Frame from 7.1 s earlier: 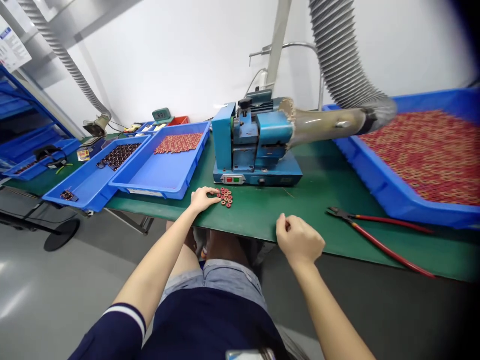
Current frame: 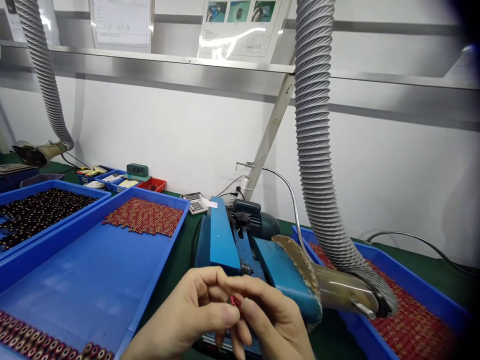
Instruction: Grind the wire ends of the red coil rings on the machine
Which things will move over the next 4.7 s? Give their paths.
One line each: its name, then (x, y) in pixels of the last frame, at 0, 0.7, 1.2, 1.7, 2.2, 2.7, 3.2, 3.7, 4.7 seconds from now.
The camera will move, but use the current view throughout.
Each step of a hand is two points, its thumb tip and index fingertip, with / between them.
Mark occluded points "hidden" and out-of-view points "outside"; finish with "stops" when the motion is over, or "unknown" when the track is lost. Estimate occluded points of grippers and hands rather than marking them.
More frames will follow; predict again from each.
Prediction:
red coil ring: (235, 301) (233, 295) (235, 290) (236, 291) (238, 289) (238, 290) (238, 293) (239, 297) (243, 298)
left hand: (243, 307)/(233, 305) (250, 314)/(234, 298) (240, 288)/(235, 293) (241, 286)/(239, 292) (246, 286)/(240, 288) (243, 284)/(239, 291) (245, 284)/(239, 290) (243, 285)/(238, 295) (251, 290)/(240, 299)

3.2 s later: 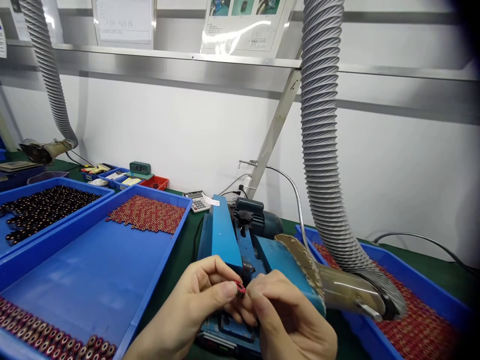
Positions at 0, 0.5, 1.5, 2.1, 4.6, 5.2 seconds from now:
left hand: (246, 281)/(241, 288) (245, 283)/(240, 293) (253, 288)/(242, 296) (246, 282)/(242, 289) (248, 291)/(241, 299) (246, 286)/(238, 293)
right hand: (252, 285)/(249, 298) (251, 286)/(241, 293) (252, 282)/(249, 302) (277, 273)/(268, 297) unknown

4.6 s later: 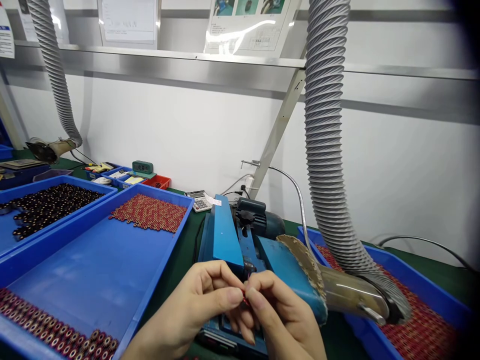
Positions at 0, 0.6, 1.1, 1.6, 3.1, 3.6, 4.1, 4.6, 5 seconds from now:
red coil ring: (245, 295) (241, 290) (245, 295) (243, 291) (239, 296) (232, 293) (225, 289) (219, 288) (219, 291)
left hand: (249, 290)/(242, 298) (248, 284)/(240, 292) (251, 287)/(245, 297) (248, 279)/(241, 292) (252, 302)/(239, 299) (251, 299)/(232, 300) (243, 287)/(242, 301) (223, 280)/(234, 295) (222, 280)/(233, 297)

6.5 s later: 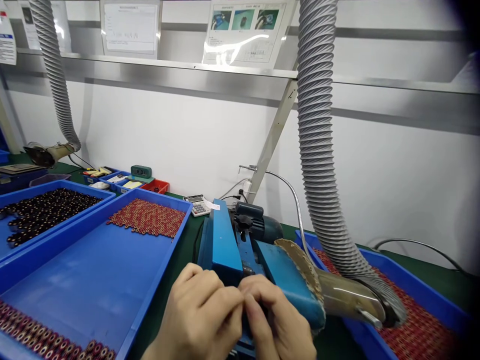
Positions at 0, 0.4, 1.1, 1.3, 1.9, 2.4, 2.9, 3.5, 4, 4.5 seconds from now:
right hand: (246, 288)/(239, 305) (242, 296)/(240, 298) (242, 295)/(240, 297) (246, 300)/(237, 306) (239, 298)/(237, 298) (245, 281)/(243, 314) (243, 302)/(238, 300) (238, 303)/(238, 304) (261, 297)/(250, 308) (269, 278)/(263, 300)

